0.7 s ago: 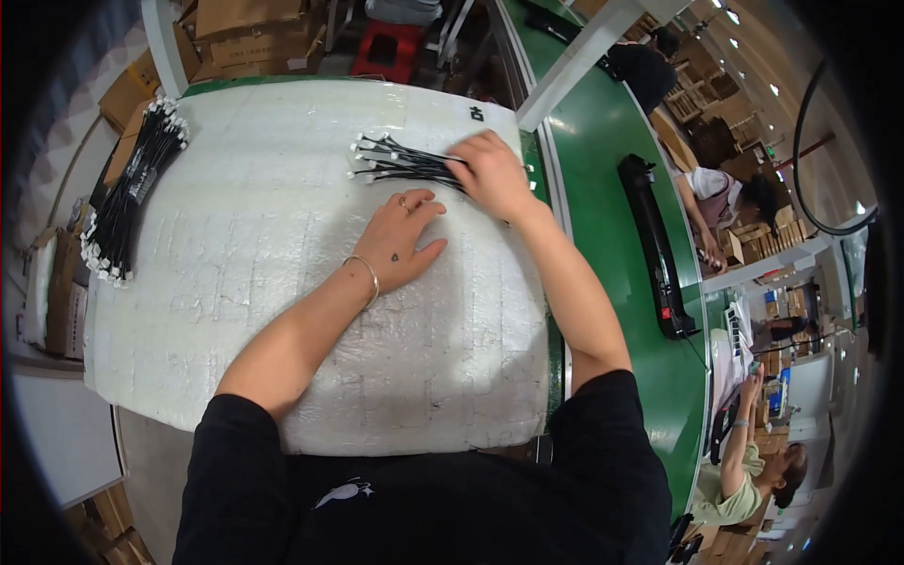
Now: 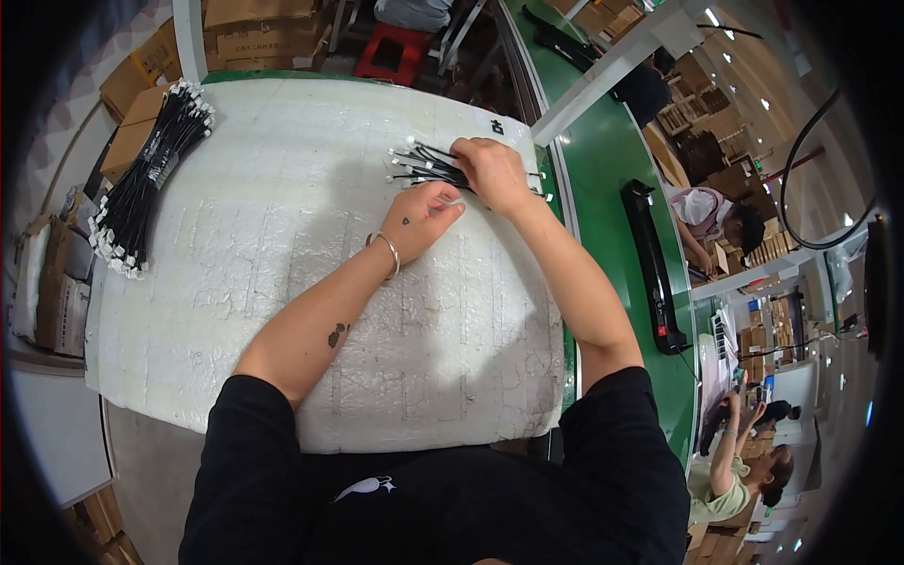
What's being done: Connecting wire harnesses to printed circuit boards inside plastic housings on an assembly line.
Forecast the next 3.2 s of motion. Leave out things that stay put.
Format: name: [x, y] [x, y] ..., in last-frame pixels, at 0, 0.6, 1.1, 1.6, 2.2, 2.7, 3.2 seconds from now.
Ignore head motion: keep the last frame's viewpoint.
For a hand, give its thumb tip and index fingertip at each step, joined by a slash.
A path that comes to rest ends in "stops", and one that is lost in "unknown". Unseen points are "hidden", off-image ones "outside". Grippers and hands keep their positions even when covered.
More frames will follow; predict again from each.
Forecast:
black wire harness with white connectors: hidden [507, 221] [463, 252] [455, 248] [446, 256] [450, 256] [456, 259]
left hand: [458, 208]/[455, 197] [427, 188]/[427, 187] [388, 182]/[388, 186] [391, 173]/[391, 167] [381, 182]/[380, 192] [368, 166]/[377, 172] [380, 176]/[383, 183]
right hand: [460, 161]/[458, 155] [454, 218]/[451, 208] [401, 214]/[405, 211] [389, 215]/[396, 198] [379, 231]/[384, 225] [384, 230]/[384, 208] [392, 229]/[391, 212]

